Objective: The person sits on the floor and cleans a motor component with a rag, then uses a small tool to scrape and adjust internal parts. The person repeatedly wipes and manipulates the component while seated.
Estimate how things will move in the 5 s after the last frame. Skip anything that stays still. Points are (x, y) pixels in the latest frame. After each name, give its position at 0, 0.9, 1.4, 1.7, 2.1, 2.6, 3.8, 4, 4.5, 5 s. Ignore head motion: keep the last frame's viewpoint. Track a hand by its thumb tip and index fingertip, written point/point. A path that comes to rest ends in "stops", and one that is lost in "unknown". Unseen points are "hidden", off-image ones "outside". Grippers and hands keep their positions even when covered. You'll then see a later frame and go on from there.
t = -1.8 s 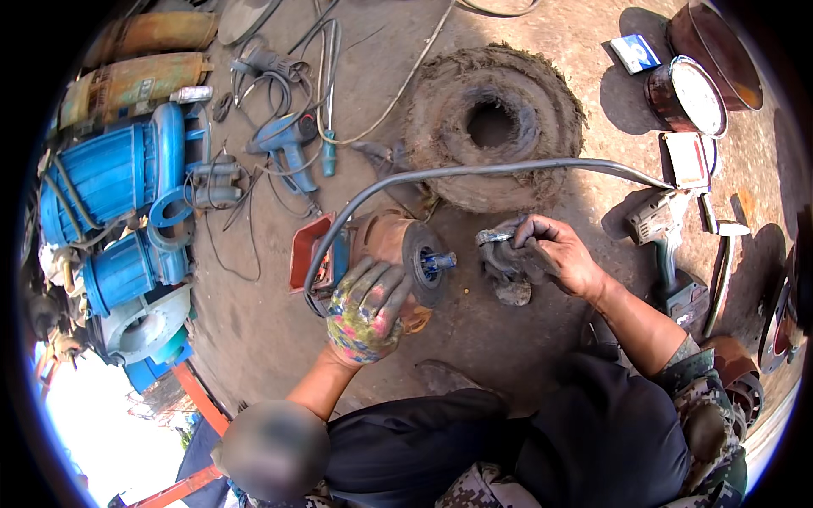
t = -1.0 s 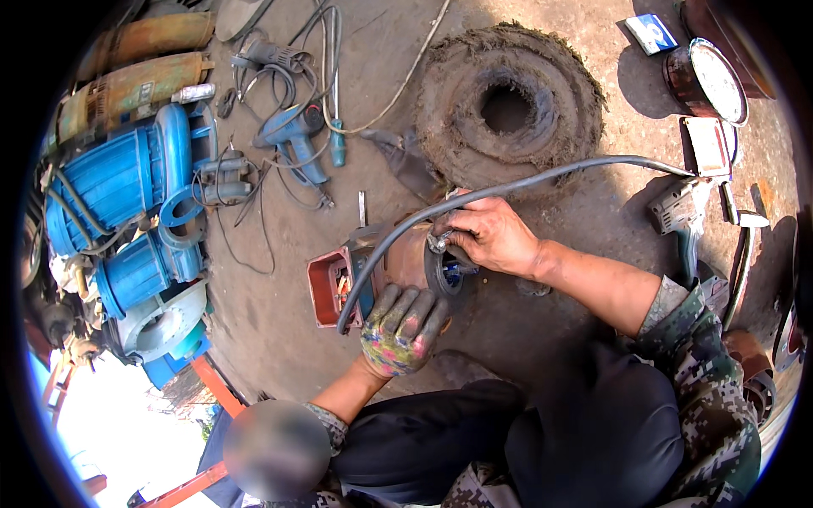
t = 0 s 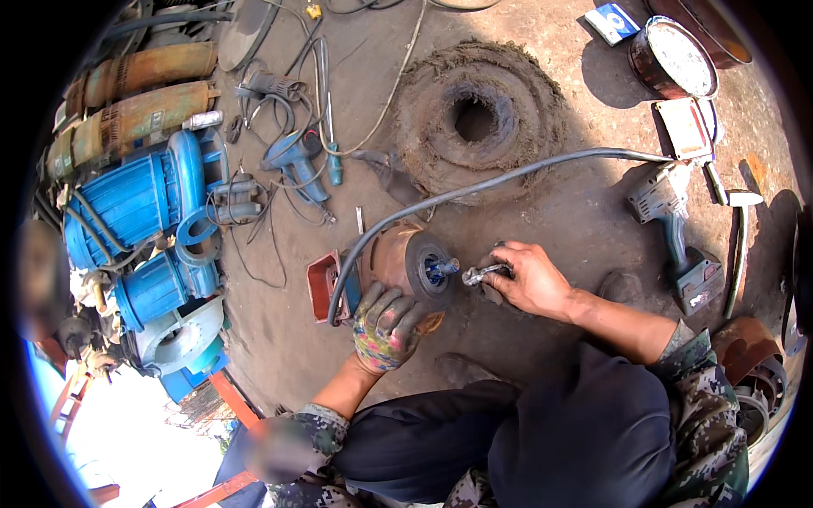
rusty motor with shaft and grey cable: (398, 264) (385, 253) (384, 251) (384, 251) (386, 258) (386, 253) (390, 258) (391, 253) (390, 249) (399, 250)
dirty grey glove-like rag: (483, 276) (473, 283) (437, 306) (447, 324) (422, 227) (427, 268) (461, 280) (464, 263) (462, 262) (463, 252)
left hand: (414, 320)/(421, 306) (430, 309)/(421, 276) (430, 300)/(408, 296) (443, 325)/(434, 304) (398, 301)/(401, 290) (405, 303)/(408, 291) (400, 295)/(402, 286) (398, 281)/(396, 277) (400, 292)/(392, 298) (404, 284)/(397, 289)
right hand: (488, 279)/(485, 269) (474, 280)/(473, 268) (483, 345)/(477, 329) (457, 352)/(452, 322) (430, 240)/(434, 224) (438, 301)/(438, 292) (461, 299)/(455, 274) (454, 277)/(455, 260) (454, 268)/(459, 259) (458, 257)/(461, 248)

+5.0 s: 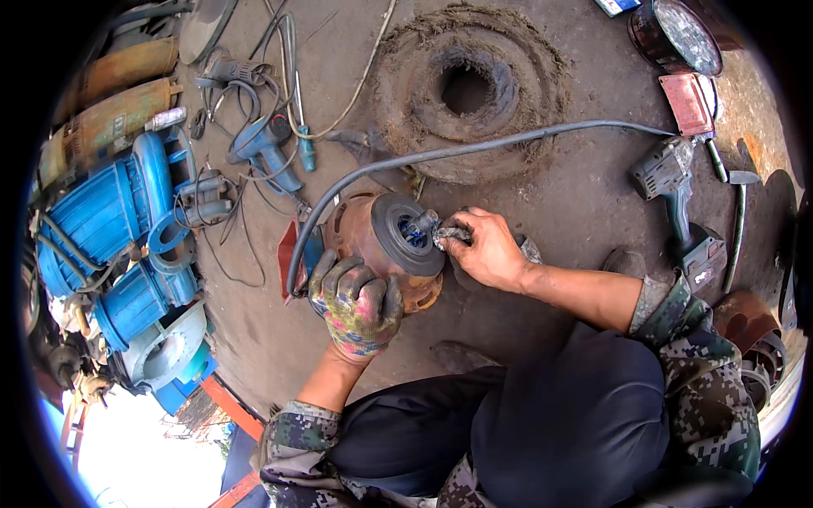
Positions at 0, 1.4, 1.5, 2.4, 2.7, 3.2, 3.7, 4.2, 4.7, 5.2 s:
rusty motor with shaft and grey cable: (382, 241) (355, 252) (357, 261) (360, 272) stops
dirty grey glove-like rag: (451, 236) (399, 213) (408, 229) (405, 226) (429, 251) (407, 223) (455, 243) (513, 229) (425, 227) (409, 225)
left hand: (391, 279)/(385, 286) (327, 300)/(324, 301) (333, 310)/(328, 315) (356, 321)/(348, 325) (350, 322)/(341, 324) (355, 318)/(349, 323) (360, 319)/(350, 314) (363, 311)/(354, 317) (350, 303)/(346, 309) (344, 314)/(339, 320)
right hand: (447, 243)/(448, 231) (399, 222)/(405, 205) (409, 244)/(412, 225) (413, 245)/(402, 227) (434, 264)/(426, 247) (413, 243)/(400, 219) (453, 253)/(458, 239) (503, 251)/(518, 226) (417, 237)/(423, 227) (401, 237)/(404, 223)

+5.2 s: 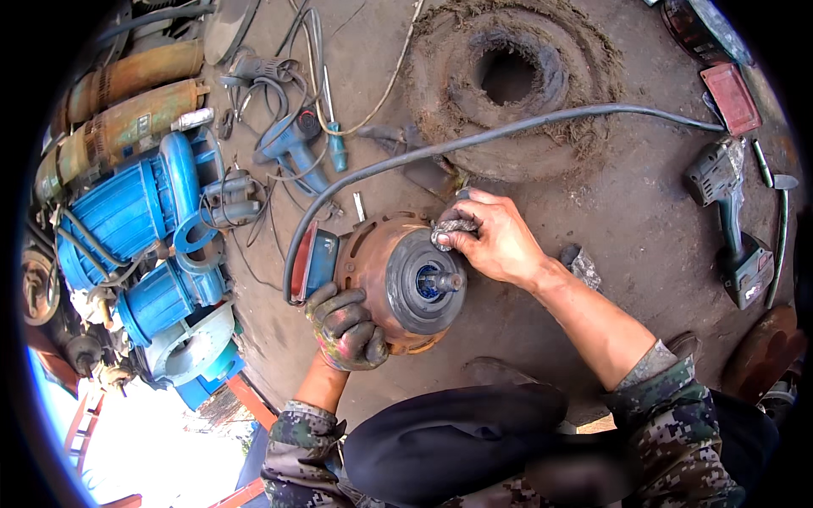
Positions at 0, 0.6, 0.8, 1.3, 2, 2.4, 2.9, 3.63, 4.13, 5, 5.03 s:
rusty motor with shaft and grey cable: (399, 277) (394, 278) (390, 282) (388, 283) (394, 281) (394, 282) (382, 281) (385, 278) (385, 269) (373, 277) (374, 277)
dirty grey glove-like rag: (452, 229) (432, 232) (398, 251) (397, 256) (428, 237) (426, 239) (397, 254) (388, 252) (417, 300) (377, 250) (379, 252)
left hand: (376, 324)/(369, 330) (377, 327)/(369, 330) (380, 327)/(372, 330) (382, 324)/(376, 327) (382, 318)/(374, 321) (384, 319)/(376, 319) (380, 317)/(376, 321) (379, 308)/(372, 311) (373, 307)/(368, 308) (375, 300)/(368, 302) (374, 299)/(368, 302)
right hand: (443, 242)/(447, 226) (432, 243)/(438, 225) (419, 262)/(410, 245) (417, 263)/(411, 252) (437, 263)/(426, 242) (422, 262)/(422, 228) (412, 286)/(411, 277) (406, 256)/(398, 247) (435, 325)/(427, 316) (392, 268)/(385, 250) (399, 277)/(391, 259)

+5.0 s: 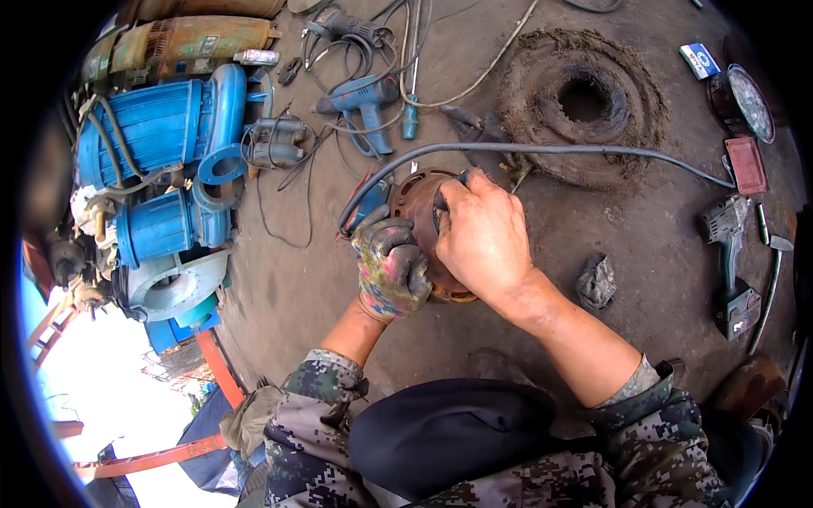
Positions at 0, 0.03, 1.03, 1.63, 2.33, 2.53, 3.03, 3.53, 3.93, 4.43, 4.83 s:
rusty motor with shaft and grey cable: (427, 234) (428, 233) (440, 231) (438, 228) (439, 222) (439, 225) (439, 225) (441, 232) stops
dirty grey glove-like rag: (443, 206) (445, 208) (511, 252) (469, 273) (443, 280) (456, 284) (463, 277) (504, 274) (515, 231) (510, 236) (504, 214)
left hand: (420, 257)/(417, 255) (420, 256)/(417, 254) (412, 253)/(409, 254) (415, 255)/(411, 255) (417, 259)/(411, 257) (417, 260)/(413, 258) (416, 261)/(413, 260) (407, 258)/(404, 258) (407, 259)/(405, 259) (404, 268)/(403, 267) (405, 272)/(400, 269)
right hand: (452, 227)/(452, 208) (456, 236)/(455, 216) (509, 284)/(510, 228) (482, 286)/(460, 254) (475, 293)/(462, 275) (473, 299)/(456, 263) (474, 297)/(472, 261) (511, 293)/(502, 253) (515, 252)/(508, 218) (504, 247)/(497, 218) (499, 226)/(494, 201)

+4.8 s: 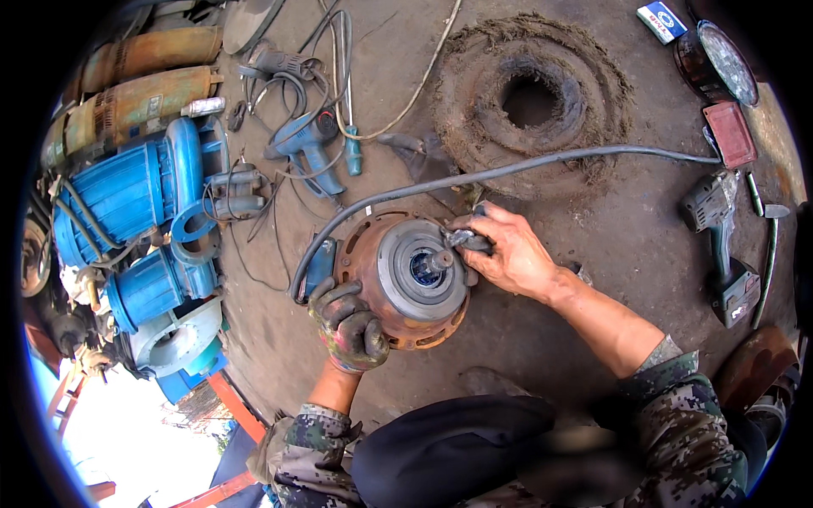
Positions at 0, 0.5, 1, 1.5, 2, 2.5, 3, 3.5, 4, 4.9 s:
rusty motor with shaft and grey cable: (403, 274) (404, 278) (407, 281) (404, 283) (407, 282) (406, 282) (406, 284) (406, 284) (406, 284) (397, 291)
dirty grey glove-like rag: (467, 240) (476, 261) (471, 246) (431, 246) (436, 245) (434, 228) (430, 235) (431, 227) (421, 221) (408, 285)
left hand: (373, 320)/(367, 318) (371, 318)/(369, 320) (382, 325)/(379, 325) (386, 325)/(381, 326) (389, 321)/(385, 320) (388, 315)/(384, 318) stops
right hand: (463, 253)/(454, 227) (474, 270)/(456, 247) (474, 256)/(452, 234) (448, 258)/(430, 243) (451, 257)/(432, 241) (443, 243)/(432, 222) (432, 243)/(433, 214) (437, 238)/(441, 214) (425, 242)/(419, 217) (423, 286)/(399, 262)

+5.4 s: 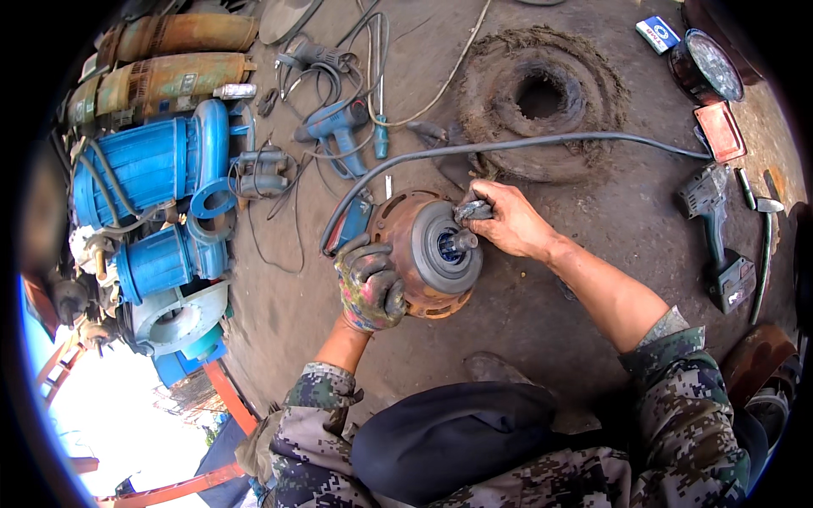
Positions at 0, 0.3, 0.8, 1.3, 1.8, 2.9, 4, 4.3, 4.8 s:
dirty grey glove-like rag: (474, 211) (492, 265) (418, 252) (462, 265) (499, 277) (573, 219) stops
crumpled grey rag: (568, 290) (568, 290) (568, 290) (568, 290) (568, 290) (547, 271) (505, 251) (498, 253) (494, 254)
right hand: (467, 225)/(469, 212) (487, 274)/(488, 259) (426, 267)/(429, 244) (494, 316)/(492, 307) (498, 294)/(487, 262) (560, 283)/(561, 260) (503, 253)/(501, 234) (480, 280)/(479, 246) (490, 284)/(481, 252)

